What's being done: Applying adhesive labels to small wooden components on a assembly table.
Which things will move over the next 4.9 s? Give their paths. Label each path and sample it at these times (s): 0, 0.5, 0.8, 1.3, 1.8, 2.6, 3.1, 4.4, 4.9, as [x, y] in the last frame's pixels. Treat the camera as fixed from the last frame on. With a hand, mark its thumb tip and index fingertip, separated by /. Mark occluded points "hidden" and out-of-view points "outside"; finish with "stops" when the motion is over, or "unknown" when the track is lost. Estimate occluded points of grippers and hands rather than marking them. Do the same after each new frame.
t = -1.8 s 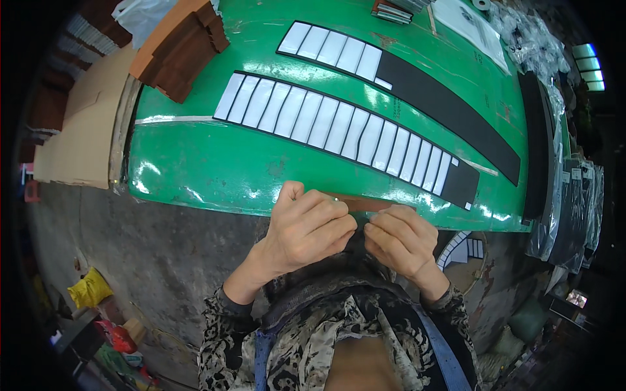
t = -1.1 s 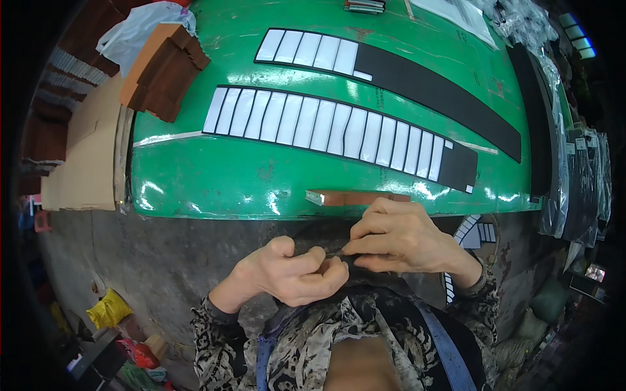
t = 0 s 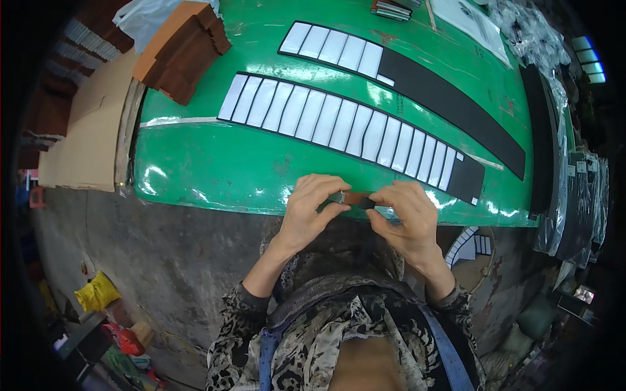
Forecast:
brown wooden panel: [366, 198] [365, 198] [364, 198] [365, 197] [378, 201] [373, 199] [372, 203] [380, 203] [377, 207]
small black adhesive pad: [367, 203] [354, 205] [354, 205] [354, 204] [354, 201] [350, 198] [338, 203] [349, 200] [349, 208]
left hand: [344, 209]/[346, 185] [347, 212]/[348, 192] [347, 212]/[348, 192] [348, 214]/[347, 193] [348, 208]/[347, 187] [343, 203]/[340, 195] [339, 206]/[339, 196] [354, 201]/[351, 196] [353, 209]/[350, 199]
right hand: [372, 212]/[376, 196] [363, 214]/[363, 199] [363, 214]/[362, 199] [364, 212]/[361, 198] [370, 211]/[379, 183] [362, 215]/[362, 197] [358, 218]/[354, 198] [409, 99]/[412, 89] [391, 88]/[394, 84]

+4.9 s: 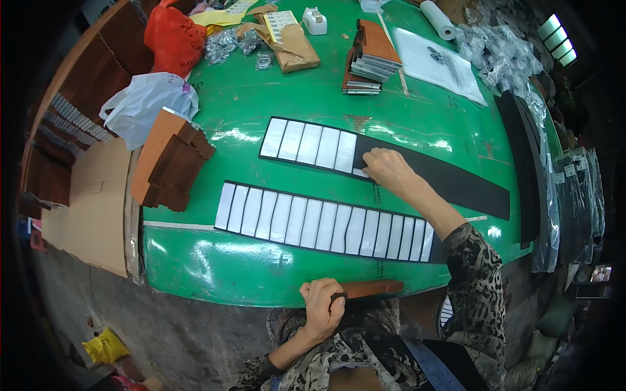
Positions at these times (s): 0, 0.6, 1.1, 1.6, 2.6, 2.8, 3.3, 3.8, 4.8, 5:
small black adhesive pad: [338, 296] [337, 291] [326, 288] [325, 286] [326, 293] [326, 293] [327, 293] [326, 293] [321, 288] [321, 286]
small black adhesive pad: hidden [378, 167] [416, 267] [403, 282] [392, 285] [392, 285] [392, 286] [391, 286] [389, 282] [388, 281]
left hand: [342, 296]/[339, 288] [340, 295]/[336, 282] [353, 295]/[359, 290] [369, 295]/[377, 284] [363, 301]/[379, 287] [363, 301]/[379, 287] [364, 301]/[378, 288] [364, 301]/[379, 288] [364, 298]/[382, 284] [362, 297]/[382, 284]
right hand: [370, 169]/[372, 165] [382, 162]/[382, 169] [415, 273]/[408, 266] [407, 287]/[408, 276] [402, 289]/[401, 280] [403, 290]/[401, 280] [402, 290]/[401, 281] [401, 289]/[400, 280] [391, 290]/[393, 277] [393, 292]/[394, 278]

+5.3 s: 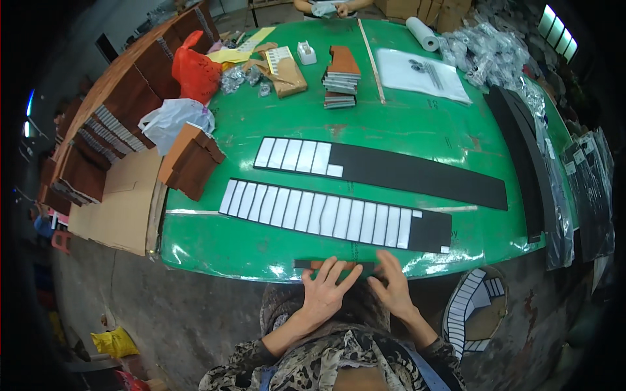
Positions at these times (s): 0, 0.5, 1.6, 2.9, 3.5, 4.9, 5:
brown wooden panel: [335, 266] [340, 222] [343, 57] [358, 66] [354, 63] hidden hidden
brown wooden panel: [178, 152] [178, 152] [178, 152] [178, 152] [178, 152] [339, 266] [340, 275]
small black adhesive pad: [303, 264] [297, 230] hidden hidden hidden hidden hidden
left hand: [339, 285]/[357, 270] [312, 243]/[311, 234] [215, 128]/[209, 121] [201, 154]/[184, 134] [200, 153]/[183, 133] [300, 269]/[293, 241] [306, 272]/[309, 249]
right hand: [370, 280]/[373, 258] [393, 223]/[395, 199] [394, 230]/[388, 229] [345, 49]/[359, 50] [334, 50]/[347, 31] [357, 274]/[346, 255] [362, 279]/[353, 261]

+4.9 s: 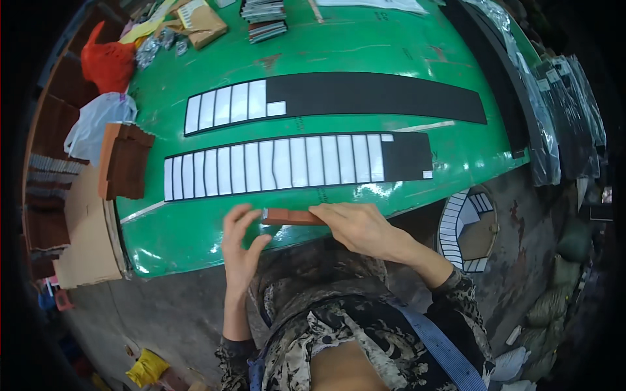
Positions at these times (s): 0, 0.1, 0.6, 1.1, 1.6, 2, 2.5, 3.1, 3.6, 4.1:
brown wooden panel: [311, 217] [315, 224] [320, 220] [321, 218] [321, 218] [326, 215] [336, 210] stops
small black adhesive pad: hidden hidden hidden hidden [402, 143] [409, 143] [336, 217] [303, 220] stops
left hand: [268, 236]/[249, 207] [275, 235]/[270, 210] [274, 232]/[276, 215] [276, 231]/[277, 214] [275, 231]/[277, 214] [279, 229]/[279, 214] [290, 229]/[285, 212] [299, 227]/[290, 209] stops
right hand: [332, 226]/[313, 208] [340, 229]/[324, 212] [390, 164]/[390, 145] [390, 165]/[394, 148] [389, 148]/[407, 141] [402, 145]/[412, 139] [332, 231]/[334, 211] [309, 230]/[304, 210] stops

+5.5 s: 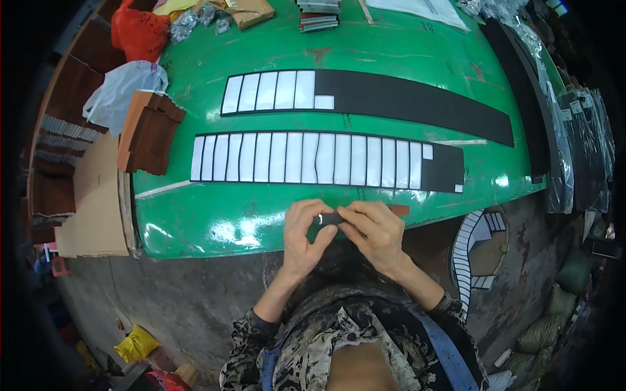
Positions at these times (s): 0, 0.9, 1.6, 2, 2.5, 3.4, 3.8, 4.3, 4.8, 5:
small black adhesive pad: [332, 219] [336, 232] [335, 225] [335, 217] [321, 208] [323, 219] [324, 219] [319, 216] stops
small black adhesive pad: hidden hidden hidden [357, 100] [408, 205] [395, 211] stops
left hand: [332, 225]/[328, 211] [346, 233]/[342, 227] [344, 225]/[340, 217] [342, 222]/[335, 208] [359, 227]/[375, 206] [355, 232]/[381, 212] [356, 231]/[380, 213] [356, 230]/[378, 211] [359, 226]/[383, 209] [361, 228]/[382, 210]
right hand: [345, 225]/[344, 209] [335, 99]/[336, 91] [340, 86]/[339, 84] [361, 100]/[359, 93] [412, 214]/[410, 198] [404, 216]/[401, 203] [405, 217]/[401, 204] [414, 216]/[420, 189] [403, 221]/[401, 203] [401, 224]/[396, 206]

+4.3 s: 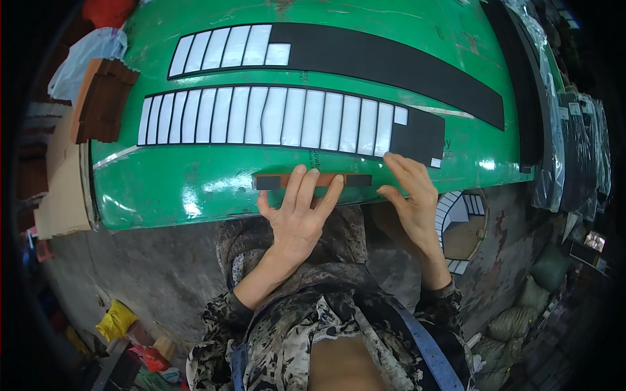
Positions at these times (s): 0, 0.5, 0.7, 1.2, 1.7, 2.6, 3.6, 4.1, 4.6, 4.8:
brown wooden panel: [313, 181] [313, 179] [312, 181] [313, 180] [307, 176] [280, 144] outside outside stops
small black adhesive pad: [268, 182] [262, 180] [263, 184] [272, 180] [273, 174] [256, 194] hidden hidden hidden hidden
left hand: [311, 200]/[336, 180] [314, 196]/[343, 178] [317, 199]/[341, 180] [318, 205]/[343, 182] [268, 185]/[262, 158] [200, 29]/[269, 18] [35, 241]/[31, 211] unknown
right hand: [379, 189]/[388, 158] [366, 194]/[364, 172] [364, 197]/[357, 176] [363, 201]/[357, 177] [359, 200]/[356, 173] [295, 168]/[299, 129] outside outside [348, 64]/[336, 50] [370, 119]/[360, 113]

